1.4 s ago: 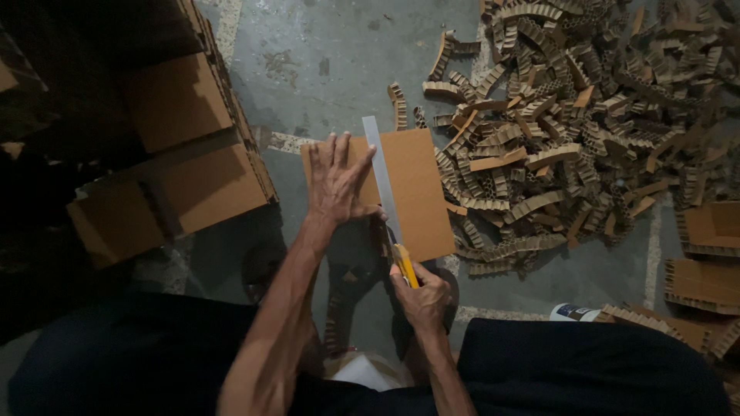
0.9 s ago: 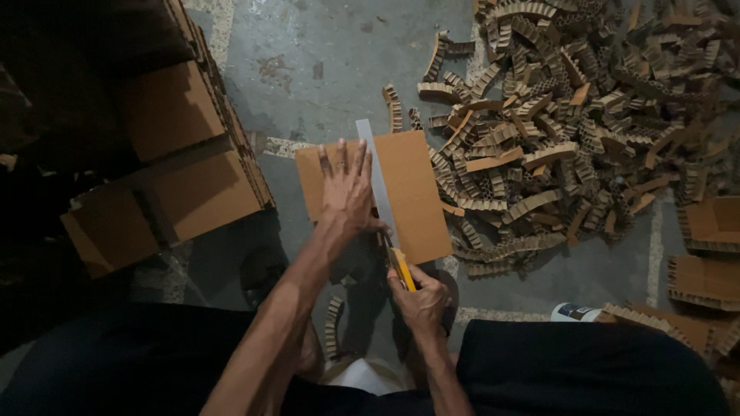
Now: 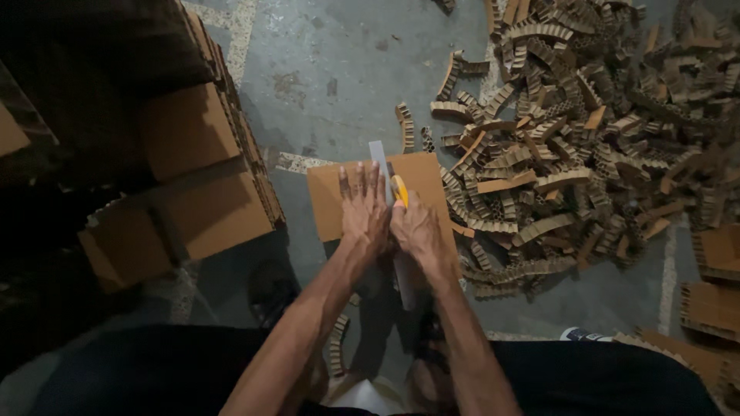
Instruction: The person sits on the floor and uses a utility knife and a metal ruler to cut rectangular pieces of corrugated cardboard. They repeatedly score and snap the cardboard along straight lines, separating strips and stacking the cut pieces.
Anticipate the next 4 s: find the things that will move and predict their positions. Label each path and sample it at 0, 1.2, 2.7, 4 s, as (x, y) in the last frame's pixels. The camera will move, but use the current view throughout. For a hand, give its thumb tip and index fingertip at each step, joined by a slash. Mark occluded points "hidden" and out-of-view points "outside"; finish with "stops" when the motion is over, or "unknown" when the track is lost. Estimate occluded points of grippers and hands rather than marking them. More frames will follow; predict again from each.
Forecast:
yellow utility knife: (400, 192) (428, 316) (401, 183) (420, 300)
metal ruler: (391, 223) (390, 222) (433, 219) (433, 219)
left hand: (391, 217)/(381, 170) (393, 254)/(376, 165) (373, 233)/(363, 165) (371, 235)/(363, 169)
right hand: (399, 202)/(405, 198) (429, 319)/(436, 322) (401, 190)/(409, 195) (413, 316)/(422, 318)

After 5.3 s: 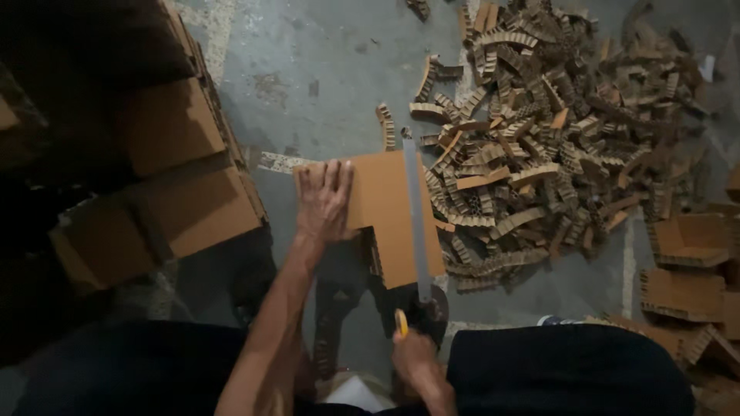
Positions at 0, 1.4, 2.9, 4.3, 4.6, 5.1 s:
yellow utility knife: (401, 324) hidden (376, 189) (435, 280) (431, 291) (416, 289)
right hand: (400, 332)/(409, 342) (306, 281)/(312, 272) (378, 200)/(385, 179) (419, 281)/(439, 279) (420, 285)/(423, 284) (419, 295)/(410, 274)

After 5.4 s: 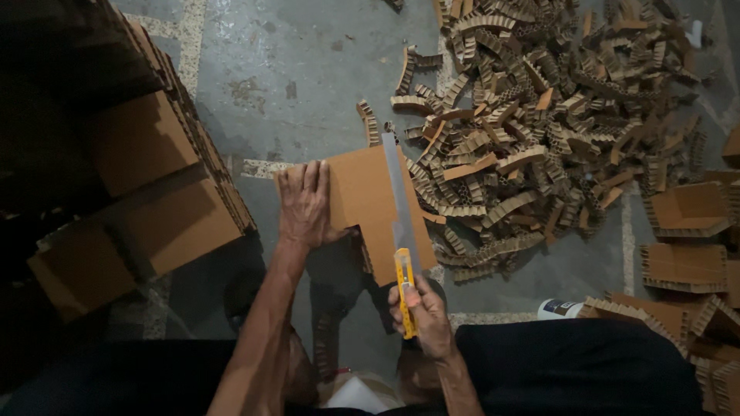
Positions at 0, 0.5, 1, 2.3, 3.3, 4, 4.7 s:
yellow utility knife: (405, 287) (400, 285) (399, 282) (394, 272) (354, 189) (369, 241) (437, 294)
left hand: (352, 235)/(319, 164) (353, 234)/(319, 163) (352, 233)/(320, 164) (352, 232)/(321, 163) (341, 226)/(323, 161) (335, 229)/(320, 162) (356, 242)/(323, 163)
right hand: (410, 290)/(397, 280) (403, 286)/(390, 282) (403, 283)/(389, 278) (394, 287)/(381, 273) (355, 198)/(355, 163) (371, 254)/(365, 226) (415, 288)/(419, 279)

